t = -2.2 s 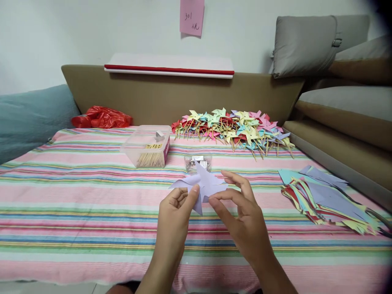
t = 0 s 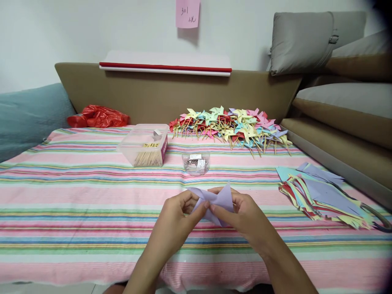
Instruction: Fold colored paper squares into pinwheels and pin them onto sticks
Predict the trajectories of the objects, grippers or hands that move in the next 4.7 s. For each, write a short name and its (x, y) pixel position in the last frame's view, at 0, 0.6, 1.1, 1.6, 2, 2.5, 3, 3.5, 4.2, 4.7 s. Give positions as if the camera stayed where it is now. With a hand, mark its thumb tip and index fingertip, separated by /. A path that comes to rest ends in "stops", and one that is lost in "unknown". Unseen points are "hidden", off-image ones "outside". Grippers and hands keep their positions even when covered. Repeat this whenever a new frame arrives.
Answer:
lavender paper pinwheel: (212, 203) (206, 187) (203, 188) (205, 187) (205, 188) (205, 190) (203, 189) (194, 188) (200, 185) (201, 186)
left hand: (211, 201)/(209, 207) (206, 188)/(206, 197) (202, 186)/(202, 197) (203, 186)/(202, 200) (204, 188)/(202, 199) (205, 189)/(202, 201) (200, 187)/(196, 199) (194, 183)/(189, 195) (202, 188)/(201, 193) (202, 188)/(199, 200)
right hand: (210, 203)/(208, 201) (208, 187)/(203, 183) (208, 189)/(204, 185) (210, 189)/(208, 185) (209, 189)/(206, 183) (208, 190)/(205, 193) (213, 190)/(212, 183) (205, 209)/(200, 211) (210, 194)/(209, 199) (207, 193)/(211, 198)

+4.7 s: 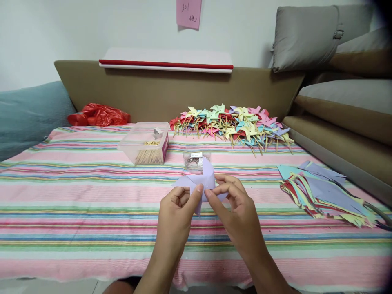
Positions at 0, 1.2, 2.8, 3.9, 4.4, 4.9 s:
lavender paper pinwheel: (202, 184) (188, 184) (129, 180) (173, 171) (185, 169) (198, 173)
left hand: (204, 186)/(200, 197) (185, 184)/(182, 194) (127, 178)/(127, 180) (170, 170)/(171, 172) (181, 169)/(184, 167) (199, 173)/(195, 183)
right hand: (208, 191)/(212, 196) (216, 181)/(209, 181) (189, 160)/(190, 156) (242, 203)/(237, 208) (234, 218)/(226, 202) (243, 208)/(233, 204)

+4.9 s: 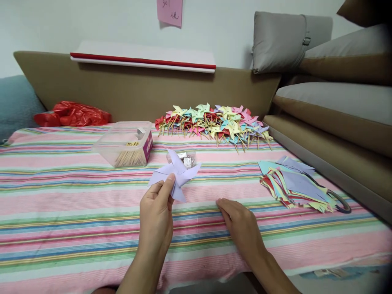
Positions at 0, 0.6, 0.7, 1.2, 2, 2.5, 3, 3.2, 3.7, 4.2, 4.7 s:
lavender paper pinwheel: (176, 174) (173, 174) (174, 175) (180, 177) (176, 175) (176, 172) (118, 160) (99, 172) (166, 183) (179, 184) (175, 189)
metal thumbtack: hidden hidden hidden hidden (215, 201) hidden hidden hidden hidden (182, 197) (180, 201)
left hand: (175, 174)/(173, 185) (171, 174)/(171, 182) (175, 175)/(173, 181) (179, 177)/(179, 178) (173, 175)/(175, 179) (175, 174)/(172, 176) (118, 156)/(117, 159) (97, 173)/(104, 177) (166, 185)/(166, 190) (181, 188)/(182, 192) (176, 192)/(178, 196)
right hand: (225, 206)/(216, 203) (217, 213)/(214, 204) (222, 210)/(216, 205) (225, 200)/(221, 200) (221, 201)/(216, 201) (223, 213)/(210, 201) (209, 207)/(213, 199) (210, 198)/(215, 200) (212, 170)/(215, 169) (187, 195)/(184, 199) (186, 201)/(180, 204)

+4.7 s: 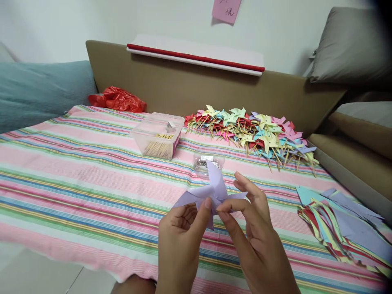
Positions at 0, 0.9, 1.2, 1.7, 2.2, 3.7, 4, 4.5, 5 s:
lavender paper pinwheel: (212, 194) (219, 199) (221, 199) (224, 198) (229, 200) (236, 215) (241, 223) (245, 240) (243, 236)
metal thumbtack: (216, 211) (223, 210) (225, 210) (227, 209) (231, 208) hidden hidden hidden (241, 222)
left hand: (214, 199)/(213, 204) (222, 204)/(222, 208) (223, 205)/(223, 206) (228, 209)/(229, 204) (230, 210)/(231, 208) (224, 216)/(231, 214) (222, 226)/(234, 221) (230, 240)/(247, 233) (223, 230)/(244, 231)
right hand: (224, 213)/(217, 214) (231, 211)/(224, 214) (232, 210)/(225, 214) (235, 210)/(230, 213) (239, 207)/(244, 185) (241, 214)/(234, 200) (245, 219)/(242, 221) (248, 229)/(248, 228) (249, 229)/(248, 230)

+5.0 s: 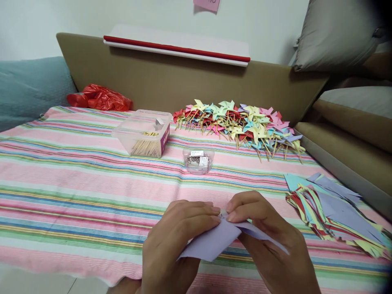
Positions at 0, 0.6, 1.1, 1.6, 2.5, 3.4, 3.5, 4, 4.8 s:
lavender paper pinwheel: (224, 230) (223, 229) (223, 226) (221, 226) (225, 154) (237, 161) (232, 161) (244, 158) (202, 168)
wooden stick: hidden hidden hidden hidden hidden hidden (152, 114) (189, 150) (206, 170)
metal thumbtack: (223, 216) (220, 215) (218, 213) (217, 214) hidden hidden hidden hidden (202, 162)
left hand: (206, 226)/(224, 225) (203, 228)/(223, 224) (198, 222)/(219, 218) (200, 222)/(219, 219) (135, 108)/(139, 115) unknown
right hand: (232, 222)/(229, 224) (230, 222)/(226, 223) (229, 220)/(221, 218) (228, 222)/(219, 221) (225, 154)/(226, 151) (237, 156)/(234, 155) (231, 157)/(228, 156) (242, 157)/(237, 158) (205, 166)/(204, 165)

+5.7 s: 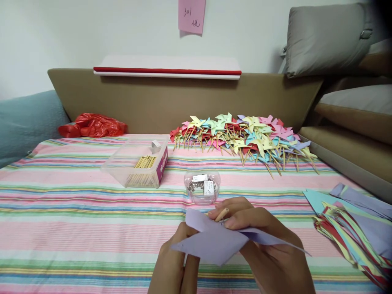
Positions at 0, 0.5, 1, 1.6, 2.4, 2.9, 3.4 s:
lavender paper pinwheel: (223, 238) (222, 237) (226, 249) (224, 244) (224, 240) (237, 192) (217, 171)
wooden stick: (220, 216) (219, 218) (216, 231) (217, 232) (222, 228) (208, 212) (208, 207)
metal thumbtack: (222, 223) (222, 224) hidden hidden hidden (236, 193) (217, 171)
left hand: (202, 236)/(208, 241) (194, 235)/(203, 239) (181, 242)/(195, 238) (182, 241)/(198, 237) (183, 236)/(195, 227) (191, 230)/(197, 227) (209, 225)/(212, 233)
right hand: (230, 229)/(227, 230) (230, 229)/(228, 232) (232, 242)/(233, 243) (234, 237)/(238, 229) (235, 231)/(235, 227) (254, 192)/(244, 179) (207, 209)/(201, 217)

